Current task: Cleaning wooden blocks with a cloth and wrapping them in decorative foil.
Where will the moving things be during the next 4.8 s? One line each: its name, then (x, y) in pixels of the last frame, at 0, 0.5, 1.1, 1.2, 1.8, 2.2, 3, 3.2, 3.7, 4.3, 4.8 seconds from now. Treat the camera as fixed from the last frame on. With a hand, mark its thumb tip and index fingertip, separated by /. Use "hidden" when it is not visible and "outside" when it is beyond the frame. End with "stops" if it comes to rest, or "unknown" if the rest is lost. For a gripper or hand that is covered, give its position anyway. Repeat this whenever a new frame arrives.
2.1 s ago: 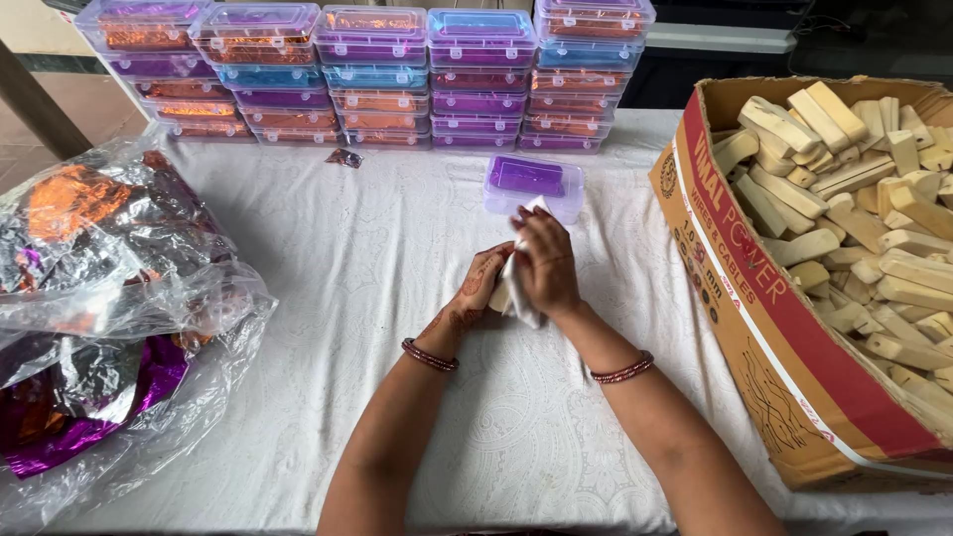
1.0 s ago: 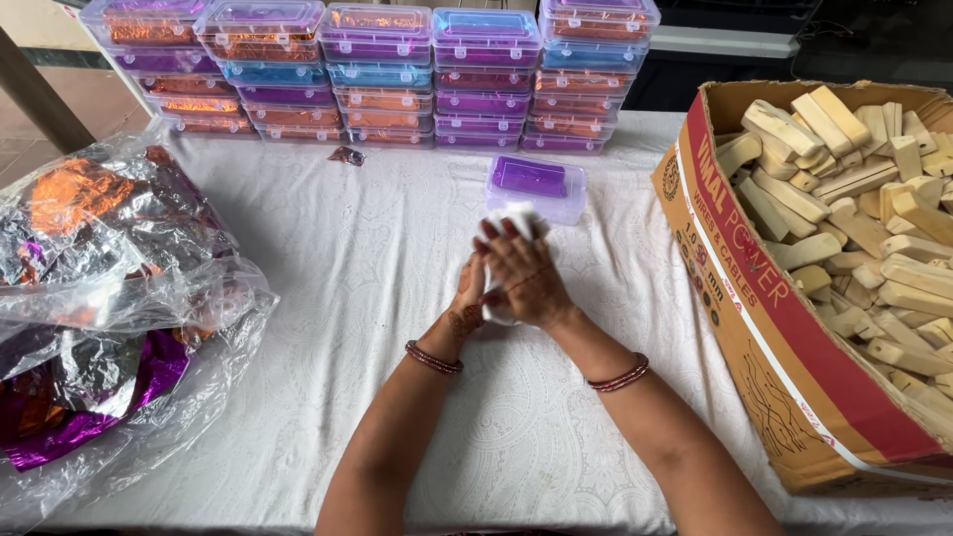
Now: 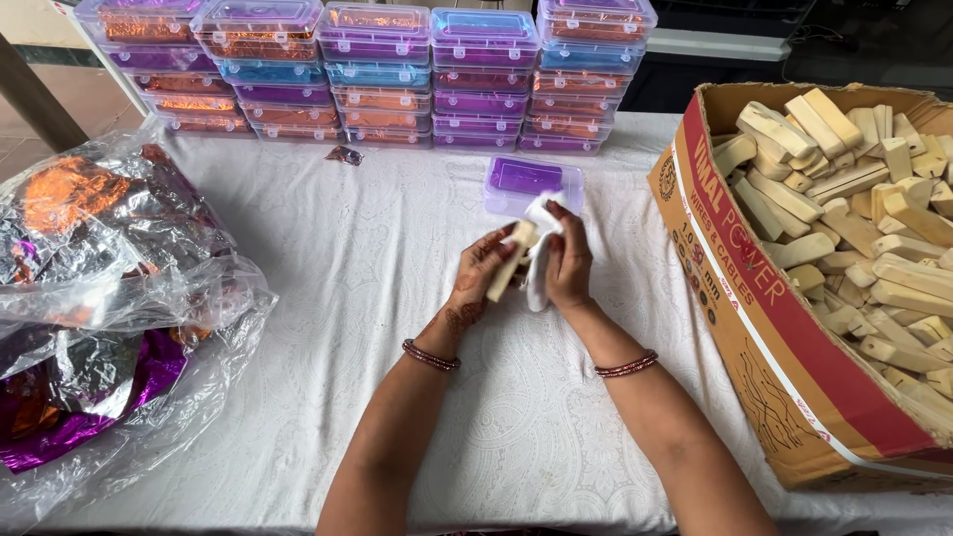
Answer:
white cloth: (541, 250) (524, 270) (531, 263) (528, 248) (521, 245) (527, 266) (527, 231) (506, 246) (492, 258) (490, 250) (535, 260)
pale wooden block: (511, 261) (509, 273) (513, 278) (501, 288) (498, 291) (509, 281) (493, 276) hidden hidden hidden (481, 244)
left hand: (508, 247)/(516, 230) (508, 253)/(520, 250) (517, 260)/(522, 247) (505, 253)/(511, 232) (496, 250)/(508, 241) (512, 255)/(517, 235) (486, 248)/(499, 227) (484, 247)/(507, 251) (537, 245)/(554, 233) (494, 249)/(504, 235) (485, 248)/(477, 227)
right hand: (548, 234)/(547, 210) (531, 235)/(524, 221) (538, 235)/(528, 208) (519, 252)/(523, 201) (499, 268)/(523, 207) (532, 234)/(531, 207) (498, 270)/(491, 240) (485, 282)/(480, 246) (483, 273)/(482, 238) (470, 294)/(460, 257) (562, 222)/(552, 210)

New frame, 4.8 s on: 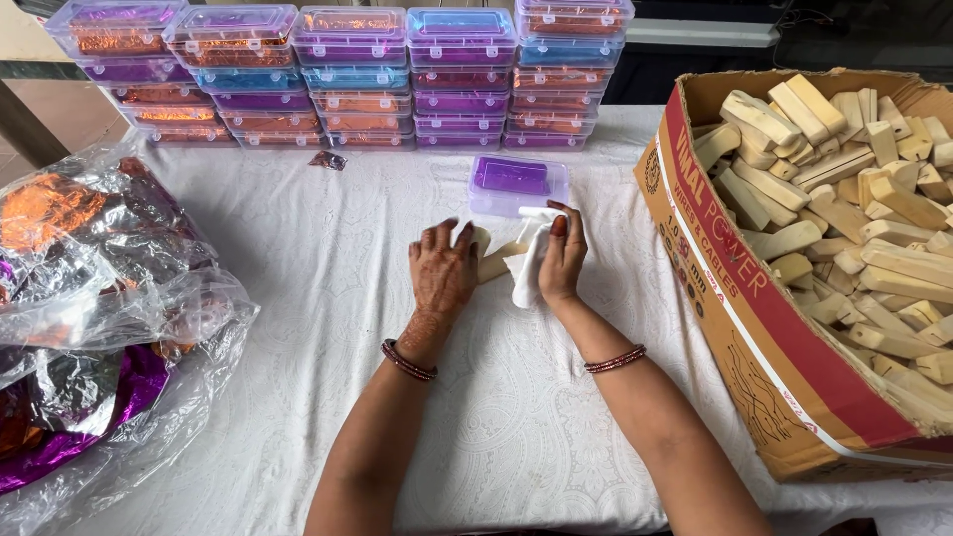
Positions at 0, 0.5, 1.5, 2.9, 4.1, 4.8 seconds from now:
white cloth: (530, 259) (509, 251) (511, 267) (535, 255) (519, 271) (525, 264)
pale wooden block: (475, 244) (425, 273) stops
pale wooden block: (500, 261) (484, 224) (490, 294) (499, 273) (494, 288) (496, 274)
left hand: (479, 249)/(471, 228) (476, 235)/(482, 220) (499, 253)/(512, 252) (499, 258)/(505, 241) (504, 260)/(516, 254) (495, 255)/(499, 234)
right hand: (556, 219)/(545, 207) (526, 251)/(526, 214) (504, 256)/(500, 227) (542, 225)/(533, 216) (525, 235)/(515, 217) (520, 241)/(526, 212)

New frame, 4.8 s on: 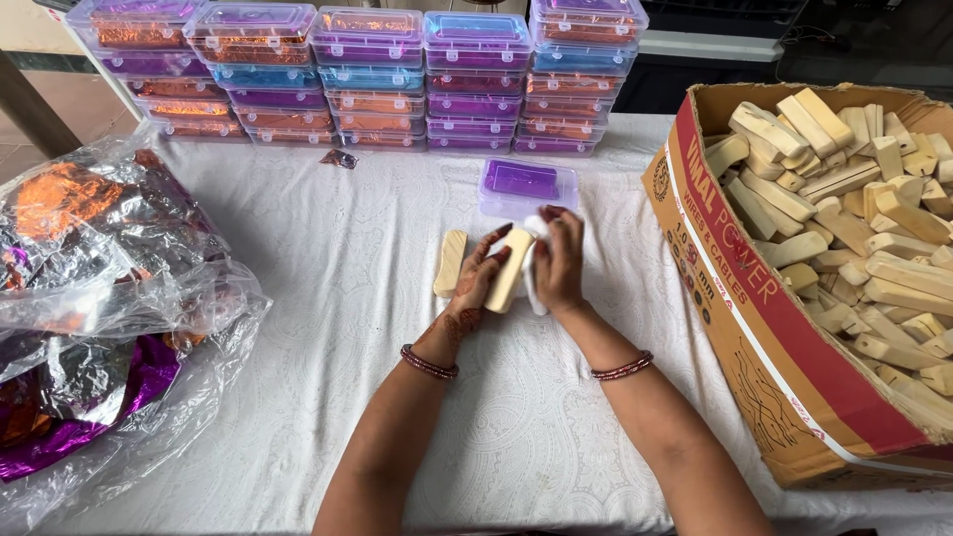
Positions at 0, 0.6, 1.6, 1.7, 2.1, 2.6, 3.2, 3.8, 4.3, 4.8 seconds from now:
white cloth: (535, 262) (537, 264) (496, 273) (516, 272) (497, 230) (487, 293) (513, 226) (515, 240) (498, 229) (482, 258)
pale wooden block: (450, 262) (450, 262) (450, 262) (450, 262) (450, 262) (450, 262) (450, 262) (455, 242) (477, 270) (463, 239)
pale wooden block: (508, 270) (516, 273) (499, 290) (498, 292) (490, 269) (477, 233) (491, 265) (503, 291) stops
left hand: (504, 253)/(508, 233) (513, 260)/(517, 241) (484, 249)/(503, 244) (504, 257)/(517, 252) (482, 246)/(492, 228) (460, 234)/(455, 212) (502, 247)/(505, 238) (455, 252)/(441, 218) (464, 243)/(487, 236) (440, 234)/(456, 221)
right hand: (531, 239)/(536, 211) (541, 234)/(531, 226) (477, 274)/(476, 232) (510, 249)/(511, 215) (486, 265)/(500, 211) (487, 260)/(476, 250) (500, 254)/(512, 206) (518, 246)/(507, 220) (476, 271)/(473, 237) (480, 273)/(467, 247)

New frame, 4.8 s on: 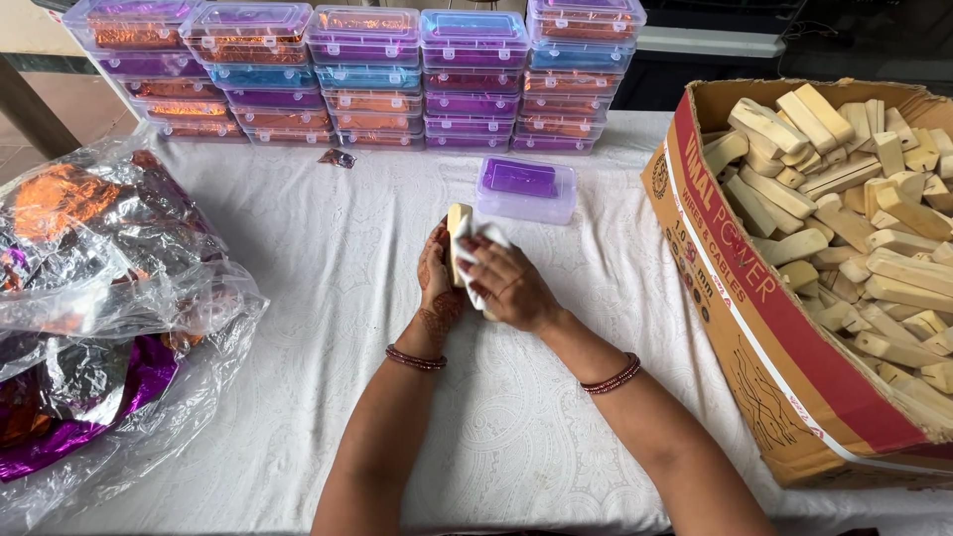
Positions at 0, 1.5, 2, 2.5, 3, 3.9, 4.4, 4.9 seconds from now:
white cloth: (479, 261) (507, 248) (512, 260) (510, 254) (504, 277) (539, 263) (526, 272) (518, 275)
pale wooden block: (459, 243) (489, 290) (457, 252) (473, 254) (488, 250) (510, 267) (503, 280) hidden
pale wooden block: (496, 296) (496, 296) (496, 296) (496, 296) (503, 290) (513, 281) hidden hidden
left hand: (438, 236)/(454, 223) (498, 254)/(504, 243) (438, 240)/(454, 230) (455, 244)/(466, 234) (491, 263)/(471, 215) (518, 296)/(477, 217) (510, 291)/(474, 224) (503, 258)/(500, 241)
right hand: (477, 275)/(464, 250) (498, 257)/(497, 234) (493, 276)/(512, 240) (501, 255)/(508, 241) (507, 248)/(516, 216) (532, 245)/(544, 227) (509, 266)/(516, 243) (514, 267)/(512, 241)

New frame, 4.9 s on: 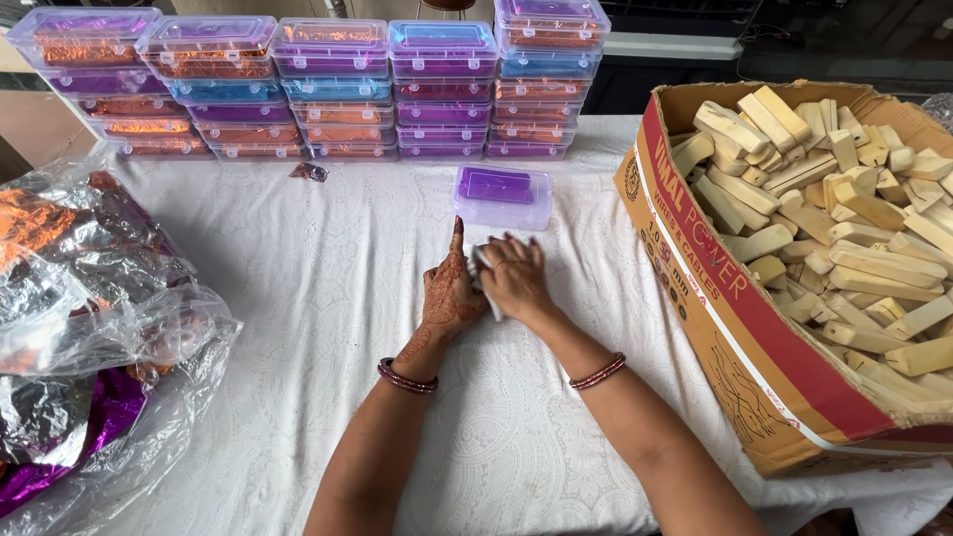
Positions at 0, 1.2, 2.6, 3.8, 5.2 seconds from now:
white cloth: (487, 278) (481, 259) (513, 245) (520, 236) (513, 272)
pale wooden block: hidden (466, 273) (487, 268) (495, 266) (484, 280)
left hand: (472, 263)/(468, 245) (480, 283)/(434, 220) (489, 300)/(433, 221) (501, 306)/(468, 240) (486, 266)/(482, 241)
right hand: (482, 271)/(479, 245) (474, 268)/(472, 250) (506, 245)/(511, 237) (515, 242)/(520, 234) (519, 233)/(510, 234)

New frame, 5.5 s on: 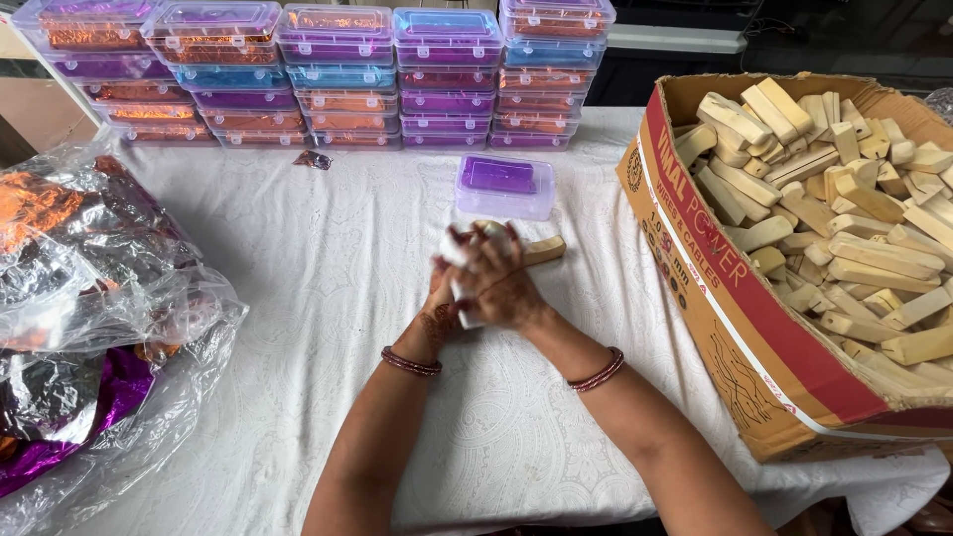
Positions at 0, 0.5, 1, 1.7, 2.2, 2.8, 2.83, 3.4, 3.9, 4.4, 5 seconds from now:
white cloth: (468, 275) (467, 277) (509, 256) (497, 264) (520, 254) (497, 270) (500, 270) (505, 256) (493, 260) (511, 231) (505, 215)
pale wooden block: (482, 232) (476, 235) (477, 262) (475, 255) (496, 276) (476, 294) (476, 293) (450, 246) (451, 246) (477, 262) (459, 245)
pale wooden block: (539, 252) (539, 252) (539, 252) (539, 252) (539, 252) (539, 252) (539, 252) (539, 252) (510, 272) (481, 292) (471, 269)
left hand: (449, 258)/(467, 235) (462, 244)/(469, 227) (466, 251)/(475, 235) (467, 243)/(474, 223) (494, 255)/(505, 237) (481, 260)/(502, 262) (484, 263)/(501, 260) (445, 241)/(443, 222) (441, 239)/(453, 231) (479, 251)/(480, 232) (467, 257)/(462, 226)
right hand: (446, 299)/(441, 254) (464, 297)/(462, 264) (513, 244)/(506, 236) (503, 241)/(505, 216) (528, 225)/(517, 216) (489, 256)/(499, 238) (496, 250)/(504, 239) (510, 234)/(504, 232) (473, 292)/(483, 251) (477, 264)/(478, 221) (503, 253)/(493, 222)

